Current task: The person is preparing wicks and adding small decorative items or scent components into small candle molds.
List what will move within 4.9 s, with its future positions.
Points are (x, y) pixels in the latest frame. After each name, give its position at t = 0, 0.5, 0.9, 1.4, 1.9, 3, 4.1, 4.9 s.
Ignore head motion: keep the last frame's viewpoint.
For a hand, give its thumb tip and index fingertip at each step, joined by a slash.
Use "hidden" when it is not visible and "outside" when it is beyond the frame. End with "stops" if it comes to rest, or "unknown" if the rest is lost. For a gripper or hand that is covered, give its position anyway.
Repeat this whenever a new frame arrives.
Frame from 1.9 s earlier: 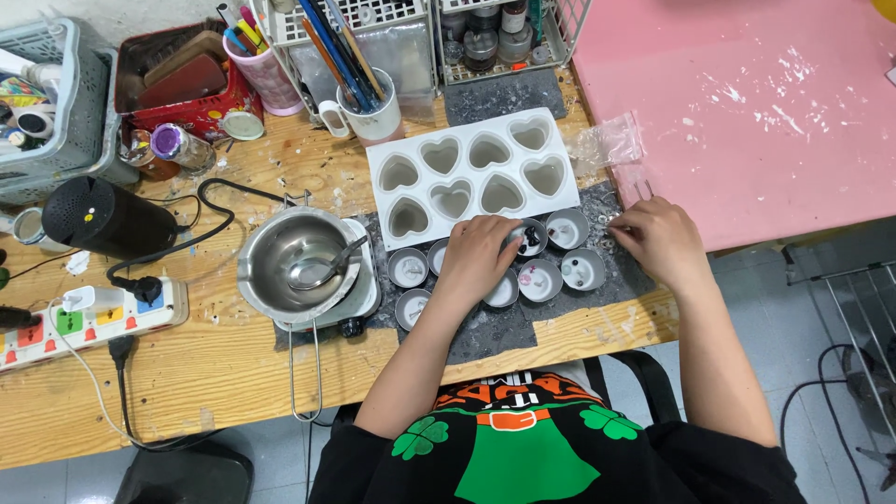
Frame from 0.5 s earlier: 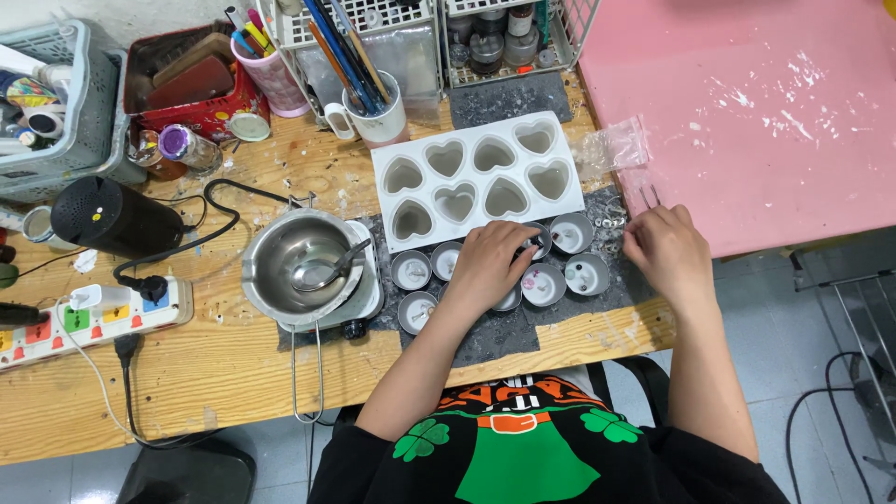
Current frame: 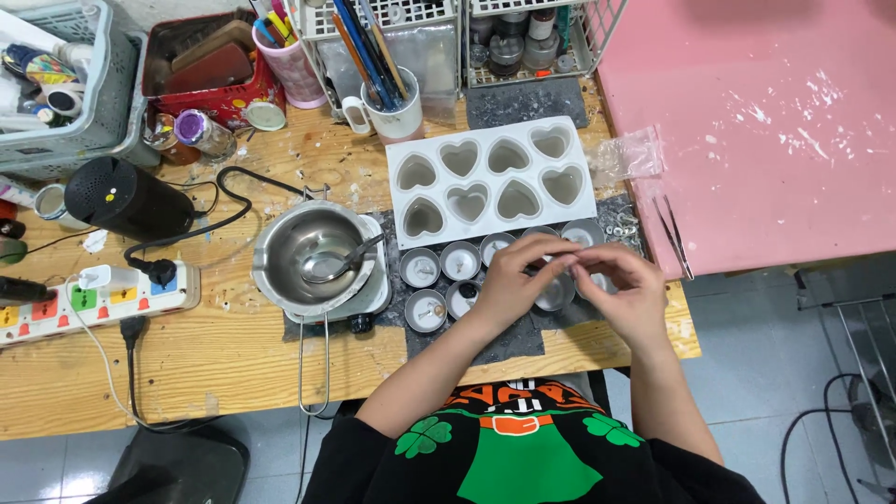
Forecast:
small wick with metal tab: (577, 256) (573, 249) (575, 251) (579, 251) (580, 255) (508, 235) (495, 231) (459, 192)
left hand: (569, 264)/(574, 246) (566, 261)/(572, 233) (564, 258)/(570, 237) (567, 262)/(574, 244) (567, 265)/(573, 245) (503, 246)/(503, 228) (495, 240)/(491, 226) (480, 246)/(460, 228)
right hand: (578, 271)/(581, 252) (579, 258)/(583, 248) (583, 258)/(585, 250) (588, 260)/(592, 252) (590, 261)/(595, 251) (521, 239)/(518, 228) (509, 233)/(506, 225) (471, 196)/(470, 190)

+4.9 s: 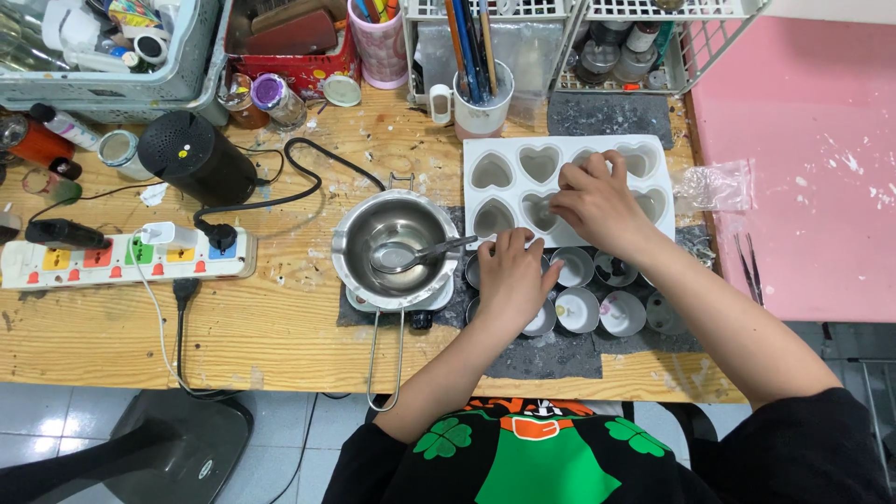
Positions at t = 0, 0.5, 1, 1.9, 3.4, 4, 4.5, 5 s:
left hand: (560, 268)/(539, 245) (560, 267)/(537, 250) (558, 266)/(536, 245) (559, 266)/(537, 248) (560, 269)/(538, 249) (561, 269)/(539, 250) (558, 268)/(535, 239) (569, 274)/(558, 239)
right hand: (556, 214)/(557, 207) (549, 213)/(550, 206) (550, 214)/(549, 206) (554, 217)/(552, 211) (553, 215)/(554, 213) (552, 215)/(550, 211) (626, 212)/(626, 188) (761, 322)/(768, 318)

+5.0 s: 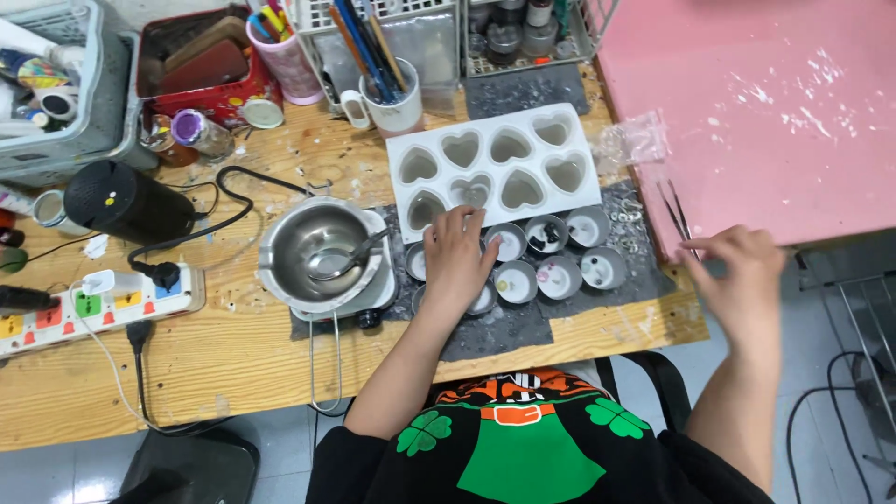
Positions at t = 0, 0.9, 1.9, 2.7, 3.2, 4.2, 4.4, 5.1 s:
small wick with metal tab: hidden hidden (683, 266) (678, 274) (618, 256) (573, 234) stops
left hand: (498, 243)/(483, 212) (615, 294)/(610, 266) (672, 268)/(675, 258) (673, 285)/(686, 269) (606, 264)/(609, 246) (562, 243)/(567, 228) stops
right hand: (684, 256)/(690, 250) (655, 246)/(660, 244) (686, 270)/(693, 265) (687, 278)/(686, 274) (627, 266)/(632, 254) (585, 239)/(592, 227) stops

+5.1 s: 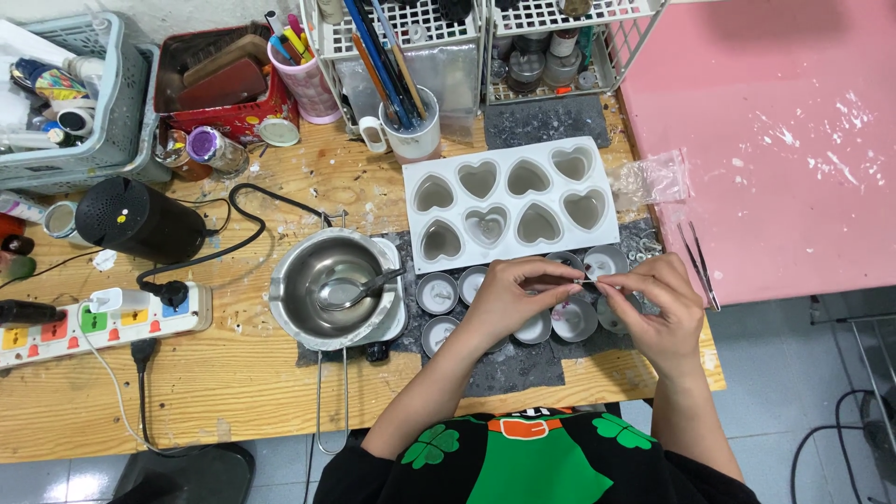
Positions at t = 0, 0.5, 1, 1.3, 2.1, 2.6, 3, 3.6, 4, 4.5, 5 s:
small wick with metal tab: (587, 281) (583, 276) (581, 274) (608, 195) (565, 158) stops
left hand: (574, 291)/(580, 275) (569, 290)/(574, 273) (565, 286)/(569, 269) (560, 275)/(553, 257) (545, 274)/(538, 251) stops
right hand: (602, 288)/(607, 275) (601, 283)/(603, 269) (597, 282)/(597, 264) (615, 204)/(621, 197) (571, 162)/(576, 157) stops

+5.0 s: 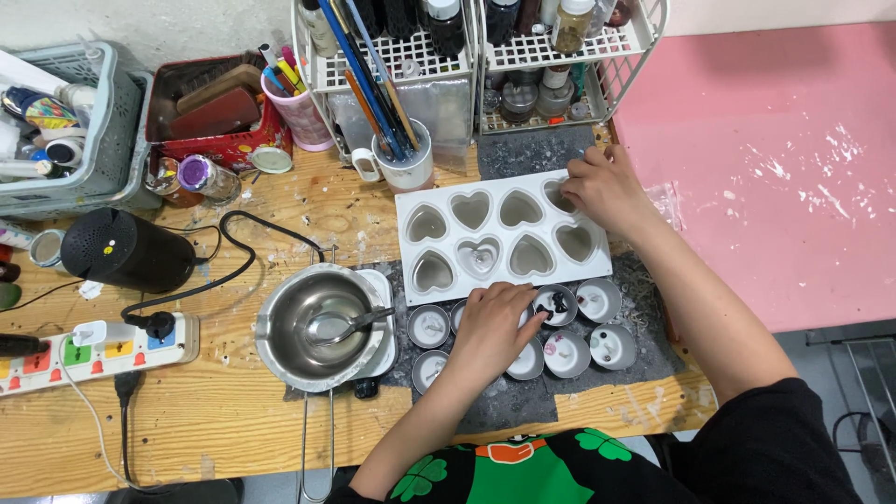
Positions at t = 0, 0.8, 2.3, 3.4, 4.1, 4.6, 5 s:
small wick with metal tab: hidden hidden hidden hidden (671, 311) (666, 333) (598, 371)
left hand: (542, 318)/(534, 294) (546, 322)/(539, 298) (636, 367)/(634, 337) (637, 342)/(639, 316) (663, 318)/(669, 303) (658, 344)/(668, 326) (595, 380)/(604, 359)
right hand: (570, 197)/(572, 194) (675, 245)/(675, 231) (650, 308)/(657, 302) (656, 307)/(658, 296) (678, 318)/(688, 310) (668, 341)/(674, 331) (595, 379)/(604, 367)

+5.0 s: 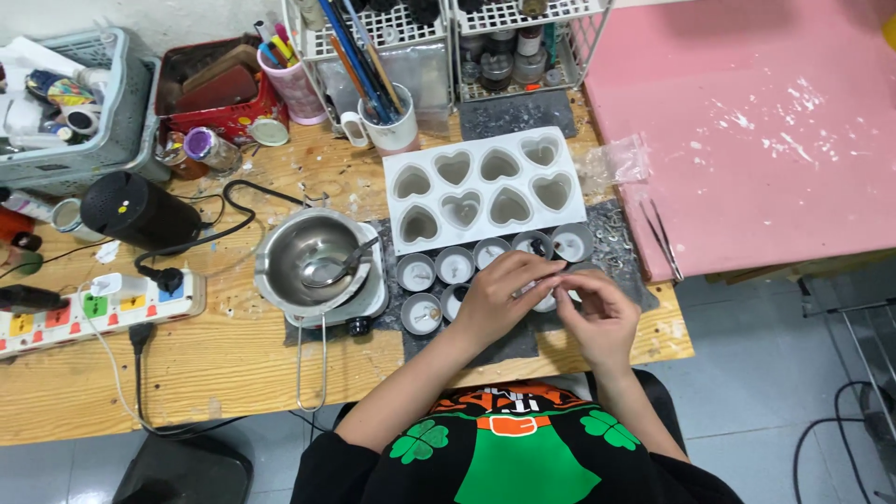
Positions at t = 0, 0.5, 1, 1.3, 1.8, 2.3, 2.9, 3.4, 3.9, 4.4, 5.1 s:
small wick with metal tab: (540, 153) (540, 153) (540, 153) (540, 153) (540, 153) (538, 145) (536, 145) (537, 148) (517, 141) stops
small wick with metal tab: (559, 281) (519, 275) (512, 269) (510, 269) (508, 255) (504, 251) (506, 254) (506, 255) (501, 249) (506, 256) (508, 261)
left hand: (555, 287)/(561, 265) (510, 282)/(511, 267) (504, 282)/(506, 265) (502, 279)/(504, 264) (497, 264)/(499, 248) (494, 260)/(496, 245) (497, 263)/(499, 248) (500, 264)/(501, 250) (490, 262)/(492, 245) (499, 269)/(500, 255) (499, 272)/(501, 255)
right hand: (558, 293)/(565, 279) (523, 284)/(527, 271) (520, 276)/(522, 266) (520, 275)/(521, 264) (558, 150)/(554, 138) (549, 146)/(547, 140) (543, 151)/(545, 146) (549, 153)/(548, 149) (526, 253)/(517, 220) (521, 271)/(516, 252) (523, 268)/(518, 249)

